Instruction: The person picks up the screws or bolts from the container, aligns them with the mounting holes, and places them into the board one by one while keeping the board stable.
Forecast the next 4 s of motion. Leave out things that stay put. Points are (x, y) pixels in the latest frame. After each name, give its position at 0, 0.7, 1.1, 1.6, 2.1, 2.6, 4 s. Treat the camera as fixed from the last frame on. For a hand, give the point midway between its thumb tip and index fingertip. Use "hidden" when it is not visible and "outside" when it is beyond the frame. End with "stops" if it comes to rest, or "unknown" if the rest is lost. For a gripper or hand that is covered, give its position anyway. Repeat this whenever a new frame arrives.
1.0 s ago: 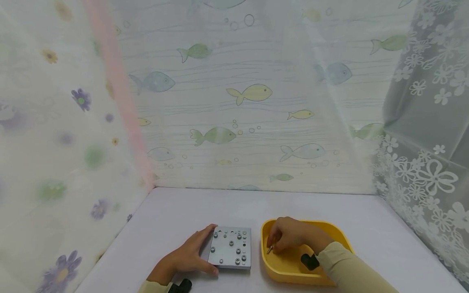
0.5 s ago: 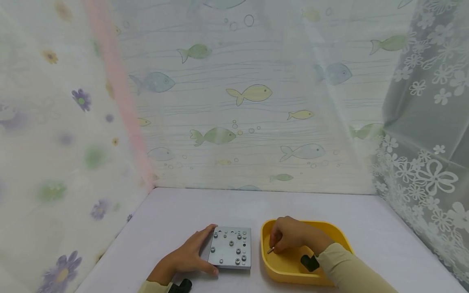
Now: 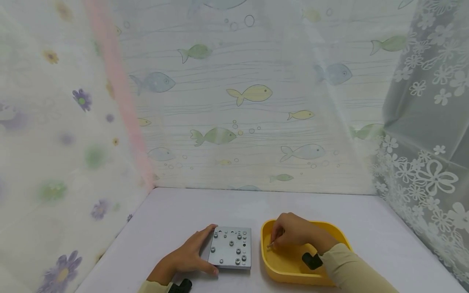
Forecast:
small silver screw: (270, 245) (268, 235) (264, 233) (256, 231) (250, 239) (244, 242) (244, 243)
right hand: (271, 244) (268, 234) (264, 230) (256, 230) (249, 237) (243, 240) (243, 243)

